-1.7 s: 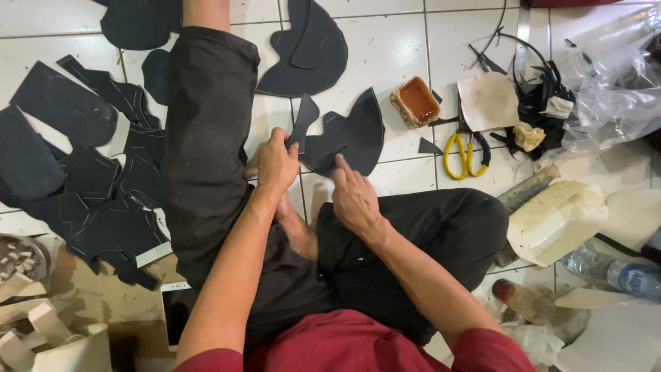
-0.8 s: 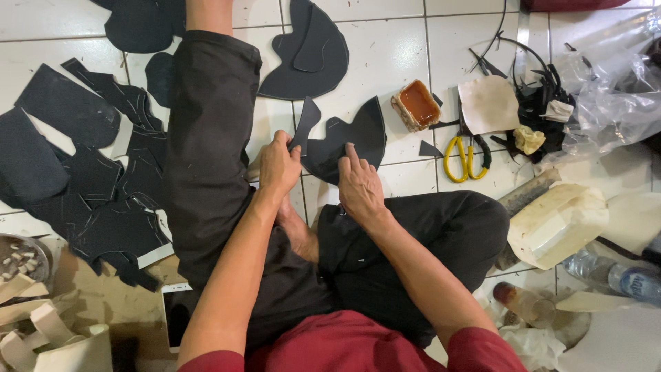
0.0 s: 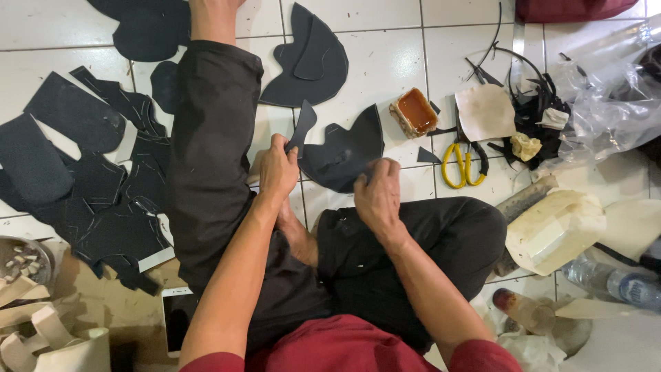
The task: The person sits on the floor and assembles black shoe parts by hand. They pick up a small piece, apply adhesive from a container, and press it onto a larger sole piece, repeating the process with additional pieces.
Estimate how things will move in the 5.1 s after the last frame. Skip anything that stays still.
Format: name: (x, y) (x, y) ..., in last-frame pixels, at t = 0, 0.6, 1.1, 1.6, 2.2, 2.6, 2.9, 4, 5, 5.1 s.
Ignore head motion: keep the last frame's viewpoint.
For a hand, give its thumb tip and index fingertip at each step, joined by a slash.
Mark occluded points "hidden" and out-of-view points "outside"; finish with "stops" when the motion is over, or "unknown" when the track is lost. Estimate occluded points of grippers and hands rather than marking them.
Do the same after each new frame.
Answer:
small curved black strip: (302, 128) (309, 133) (254, 82) (346, 143) (349, 169) stops
large black three-pointed shoe piece: (344, 156) (343, 158) (305, 95) stops
left hand: (295, 148)/(289, 146) (302, 151)/(295, 147) (253, 94)/(244, 90) (331, 165)/(337, 153) (329, 184)/(331, 166) (319, 173)/(330, 167) stops
right hand: (364, 179)/(370, 167) (367, 176)/(377, 164) (413, 137)/(431, 111) (404, 136)/(422, 105) (419, 143)/(417, 127) (365, 175)/(360, 167) (344, 192)/(333, 182) (340, 197)/(339, 190) (383, 162)/(380, 149) (414, 146)/(420, 125)

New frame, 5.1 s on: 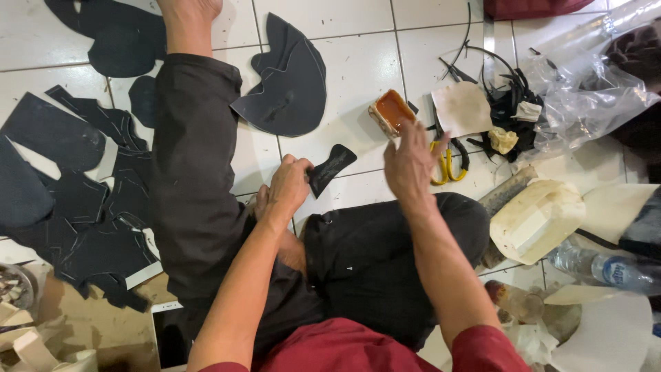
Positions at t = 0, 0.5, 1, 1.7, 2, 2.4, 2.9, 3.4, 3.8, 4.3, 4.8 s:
small curved black strip: (330, 168) (328, 169) (331, 166) (330, 177) (339, 184) (333, 164) (377, 163) (361, 167) (417, 163) (357, 164) (316, 180)
large black three-pointed shoe piece: (284, 101) (284, 101) (284, 101) (284, 101) (284, 101) (284, 101) (284, 101) (296, 92) (337, 130) (317, 172) (315, 168)
left hand: (305, 178)/(311, 169) (303, 177)/(308, 173) (304, 176)/(309, 173) (307, 181)/(310, 175) (311, 183)/(313, 180) (310, 179)/(314, 181) (262, 132)/(245, 128) (270, 95)/(261, 96) (315, 114)/(312, 91) (279, 149)/(275, 140) (277, 151)/(271, 145)
right hand: (394, 144)/(398, 123) (389, 155)/(387, 139) (327, 199)/(318, 197) (345, 188)/(343, 176) (355, 168)/(359, 172) (367, 152)/(356, 166) (392, 163)/(394, 165) (382, 165)/(383, 169) (435, 165)/(437, 170) (379, 162)/(382, 165) (339, 176)/(343, 179)

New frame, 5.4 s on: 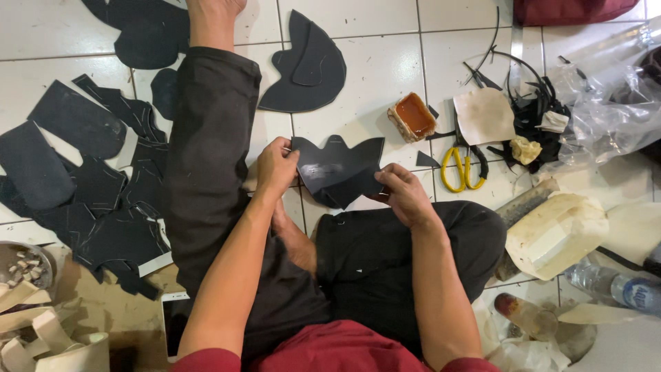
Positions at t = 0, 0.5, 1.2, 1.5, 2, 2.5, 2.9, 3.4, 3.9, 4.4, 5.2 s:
small curved black strip: (349, 186) (336, 174) (332, 180) stops
left hand: (298, 154)/(296, 150) (306, 155)/(306, 162) (303, 169)/(300, 165) (303, 169)/(298, 163) (301, 170)/(302, 169) (297, 166)/(297, 163) (303, 172)/(299, 173) (300, 164)/(296, 169) (300, 170)/(298, 162) stops
right hand: (376, 176)/(379, 178) (371, 169)/(372, 172) (356, 177)/(355, 177) stops

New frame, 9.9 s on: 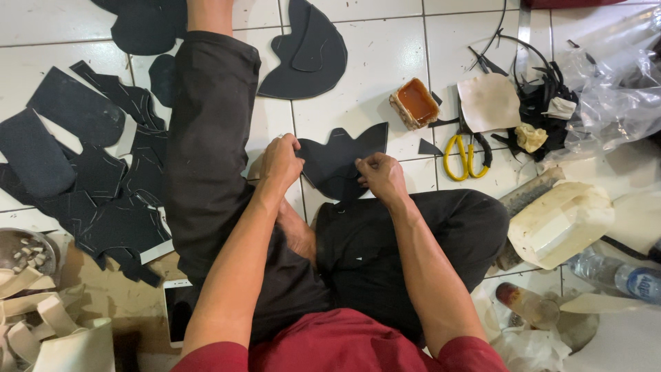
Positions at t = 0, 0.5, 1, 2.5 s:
left hand: (302, 161)/(297, 149) (302, 160)/(298, 150) (303, 161)/(298, 149) (370, 146)/(344, 114)
right hand: (357, 163)/(359, 166) (355, 165)/(359, 166) (355, 167)/(359, 166) (408, 150)/(400, 154)

